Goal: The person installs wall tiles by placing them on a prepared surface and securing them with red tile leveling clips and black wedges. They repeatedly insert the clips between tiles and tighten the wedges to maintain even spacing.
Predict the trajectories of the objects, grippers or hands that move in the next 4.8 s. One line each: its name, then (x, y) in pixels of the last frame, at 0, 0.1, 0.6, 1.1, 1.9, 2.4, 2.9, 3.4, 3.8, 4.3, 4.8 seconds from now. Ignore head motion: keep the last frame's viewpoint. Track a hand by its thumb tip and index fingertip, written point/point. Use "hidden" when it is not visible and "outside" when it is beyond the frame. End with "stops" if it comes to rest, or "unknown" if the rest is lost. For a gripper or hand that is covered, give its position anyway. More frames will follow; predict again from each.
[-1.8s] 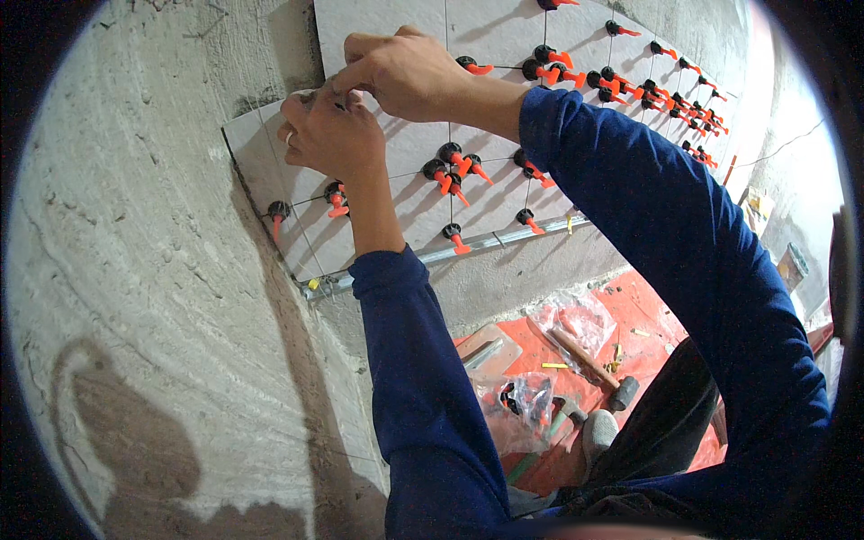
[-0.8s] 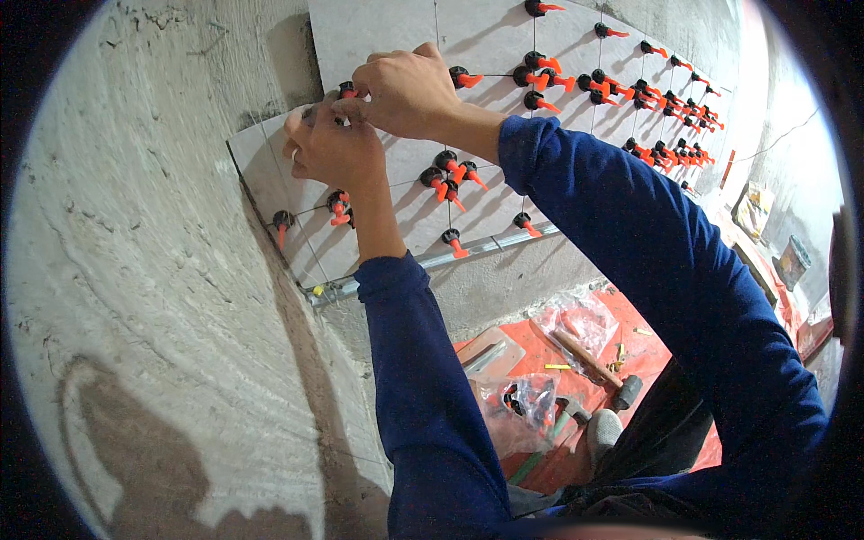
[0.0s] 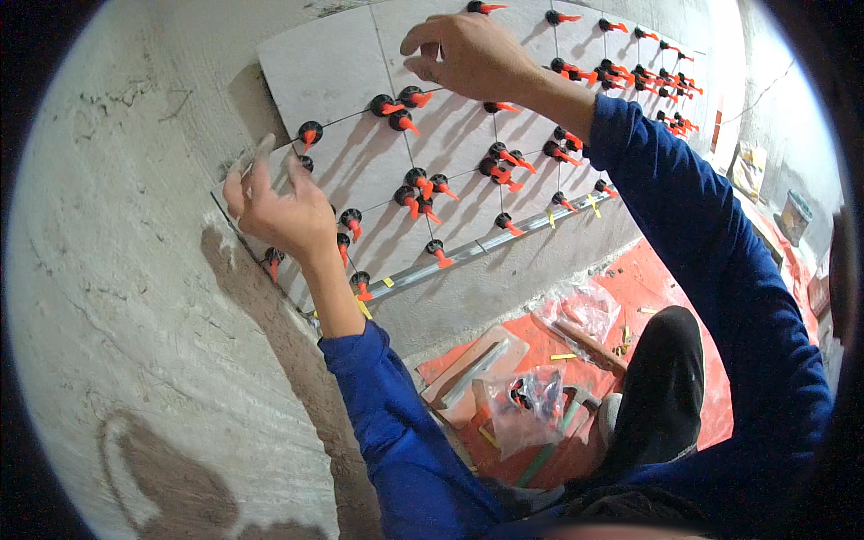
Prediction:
left hand: (299, 153)/(274, 139) (329, 145)/(311, 134) (384, 124)/(374, 101) (386, 121)/(377, 111) (386, 118)/(378, 101) (387, 118)/(381, 105) (389, 118)/(382, 101) (389, 121)/(383, 100) (383, 120)/(378, 104) (384, 117)/(378, 101) (385, 117)/(378, 109)
right hand: (411, 68)/(407, 51) (415, 87)/(410, 72) (403, 112)/(388, 109) (393, 125)/(380, 116) (398, 115)/(406, 94) (393, 121)/(389, 97) (394, 113)/(394, 94) (395, 116)/(406, 92) (399, 116)/(388, 99) (395, 112)/(393, 98) (393, 124)/(374, 117)

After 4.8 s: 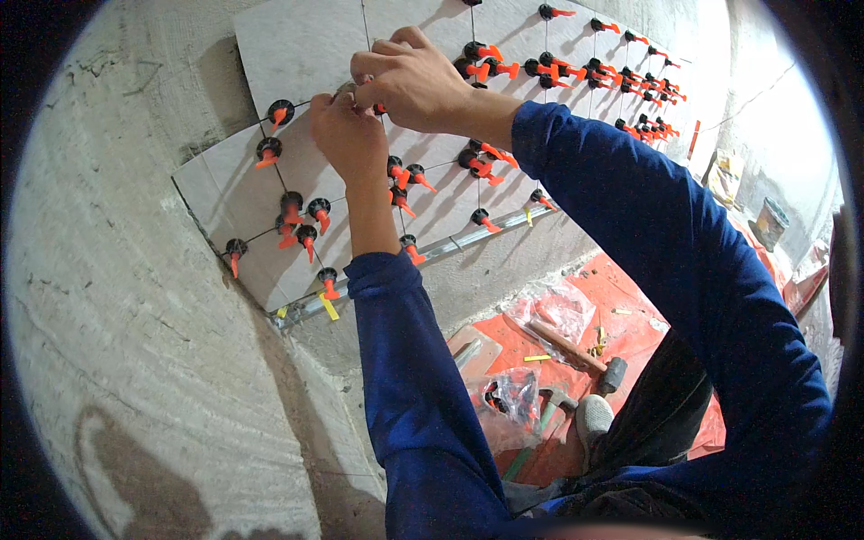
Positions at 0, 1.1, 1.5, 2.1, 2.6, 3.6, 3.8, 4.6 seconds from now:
right hand: (371, 107)/(351, 99) (387, 94)/(364, 92) (383, 95)/(355, 99) (387, 92)/(392, 81) (390, 93)/(375, 86) (381, 92)/(387, 76) (371, 101)/(391, 80) (371, 103)/(383, 78)

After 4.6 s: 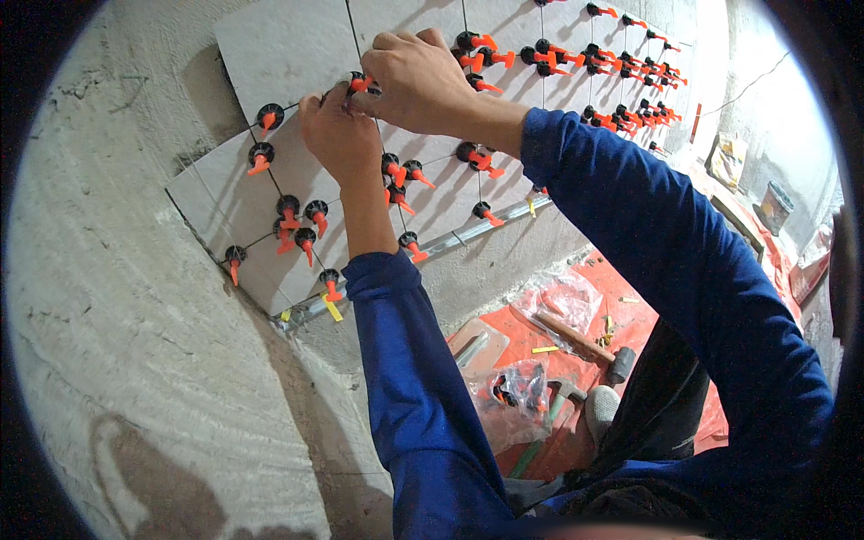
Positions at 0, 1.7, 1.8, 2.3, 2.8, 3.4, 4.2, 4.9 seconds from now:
left hand: (351, 100)/(347, 82) (247, 74)/(204, 61) (255, 67)/(202, 58) (269, 64)/(207, 54) (237, 79)/(210, 64) (232, 106)/(214, 79) (244, 97)/(221, 76) (279, 138)/(260, 123)
right hand: (363, 101)/(374, 74) (595, 255)/(588, 235) (594, 255)/(587, 237) (585, 267)/(573, 247) (555, 273)/(544, 256) (548, 277)/(535, 260) (532, 283)/(518, 266) (495, 218)/(480, 198)

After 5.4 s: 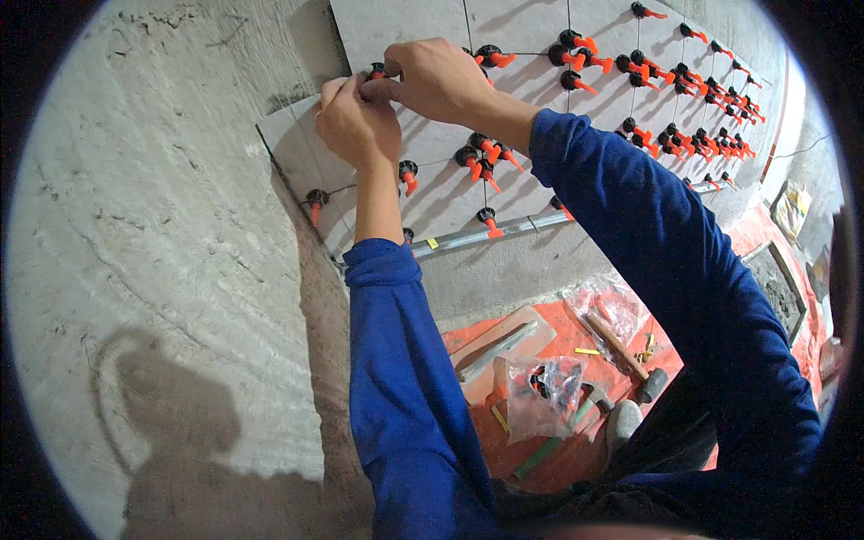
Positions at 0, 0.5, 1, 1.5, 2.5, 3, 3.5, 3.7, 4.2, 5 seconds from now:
left hand: (373, 81)/(371, 79) (383, 84)/(375, 83) (381, 85)/(371, 82) (332, 78)/(319, 61) (336, 67)/(317, 60) (440, 48)/(410, 42) (438, 46)/(404, 33) (435, 47)/(406, 32) (440, 45)/(408, 36) (449, 41)/(424, 25)
right hand: (372, 92)/(398, 75) (382, 87)/(389, 83) (380, 91)/(381, 85) (589, 264)/(582, 244) (611, 299)/(599, 281) (609, 330)/(598, 315) (608, 360)/(591, 346) (595, 361)/(579, 349) (596, 357)/(582, 348) (584, 363)/(564, 352)

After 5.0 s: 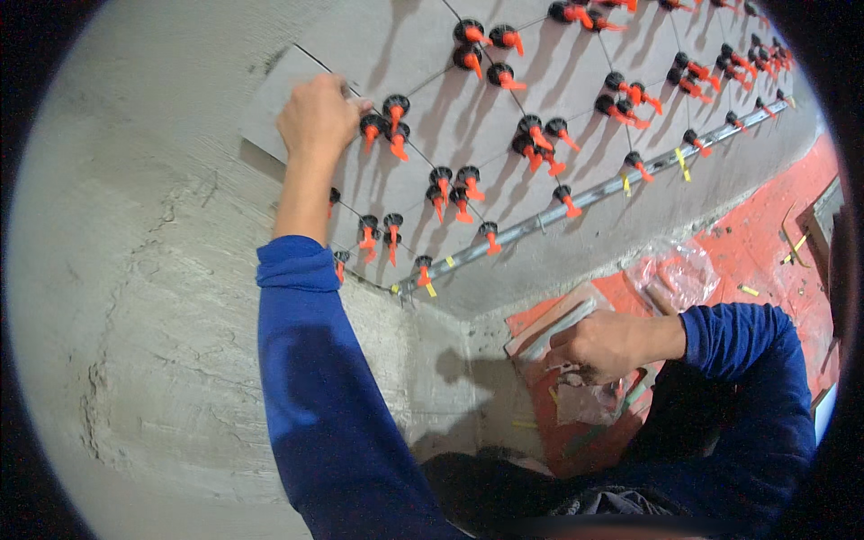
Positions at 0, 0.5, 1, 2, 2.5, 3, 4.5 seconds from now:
left hand: (365, 101)/(337, 98) (339, 104)/(320, 108) (369, 101)/(340, 101) (322, 77)/(288, 58) (390, 140)/(370, 121) (392, 130)/(380, 120) (413, 193)/(409, 177)
right hand: (572, 379)/(555, 366) (586, 375)/(568, 358) (578, 368)/(564, 353) (583, 366)/(568, 352) (534, 244)/(522, 219) (379, 150)/(397, 113) (404, 77)/(362, 76)

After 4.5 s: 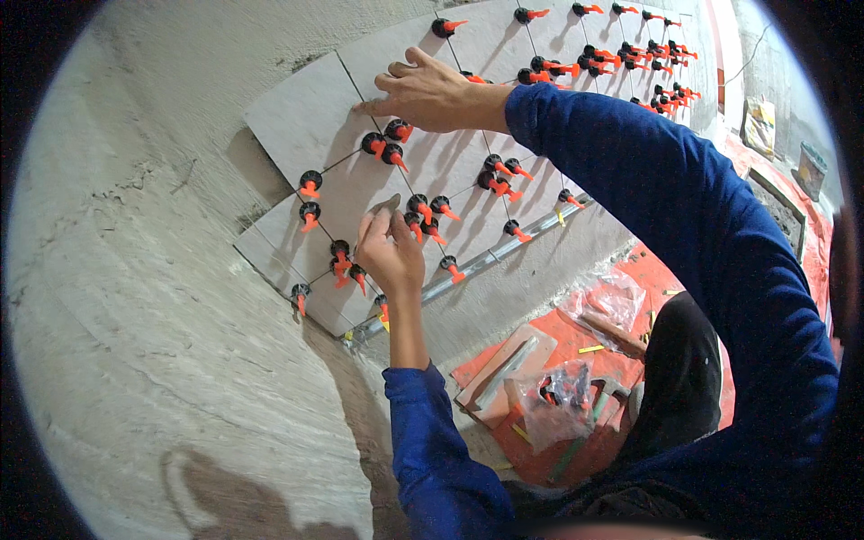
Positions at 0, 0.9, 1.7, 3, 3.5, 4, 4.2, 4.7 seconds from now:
left hand: (397, 213)/(392, 200) (331, 197)/(320, 193) (257, 133)/(212, 133) (282, 145)/(211, 158) (289, 148)/(232, 160) (300, 155)/(246, 163) (300, 149)/(247, 160) (292, 146)/(246, 160)
right hand: (399, 112)/(362, 105) (337, 102)/(275, 101) (472, 180)/(442, 156) (341, 112)/(375, 118) (344, 112)/(379, 116) (339, 116)/(365, 110) (286, 146)/(301, 145) (277, 149)/(292, 144)

